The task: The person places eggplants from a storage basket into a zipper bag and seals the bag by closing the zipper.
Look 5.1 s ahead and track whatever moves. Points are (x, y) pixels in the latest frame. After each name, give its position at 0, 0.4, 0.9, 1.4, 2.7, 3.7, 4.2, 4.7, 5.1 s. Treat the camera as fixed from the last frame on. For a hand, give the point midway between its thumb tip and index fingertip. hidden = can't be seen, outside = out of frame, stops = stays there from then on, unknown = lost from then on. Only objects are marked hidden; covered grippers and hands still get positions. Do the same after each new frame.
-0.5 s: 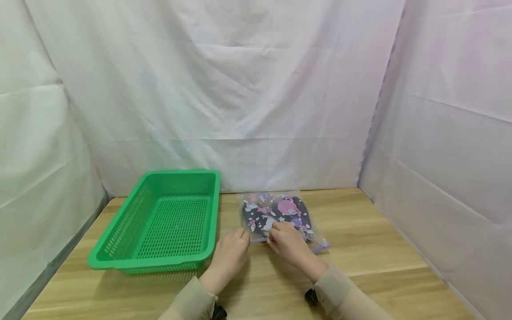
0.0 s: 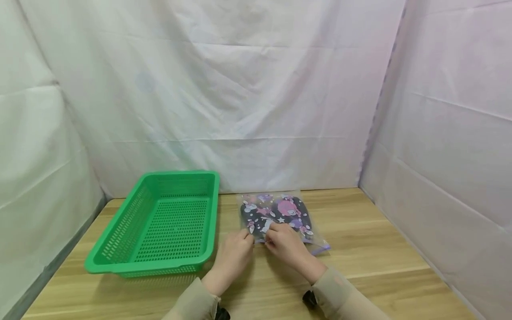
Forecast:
right hand: (268, 245) (266, 246) (264, 246) (267, 245) (276, 245) (282, 246) (284, 246) (289, 245) (290, 245)

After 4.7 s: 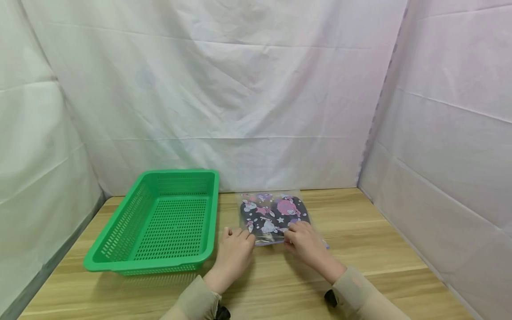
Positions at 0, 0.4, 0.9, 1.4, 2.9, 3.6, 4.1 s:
right hand: (288, 244) (289, 244) (292, 244) (296, 245) (303, 246) (309, 248) (312, 249)

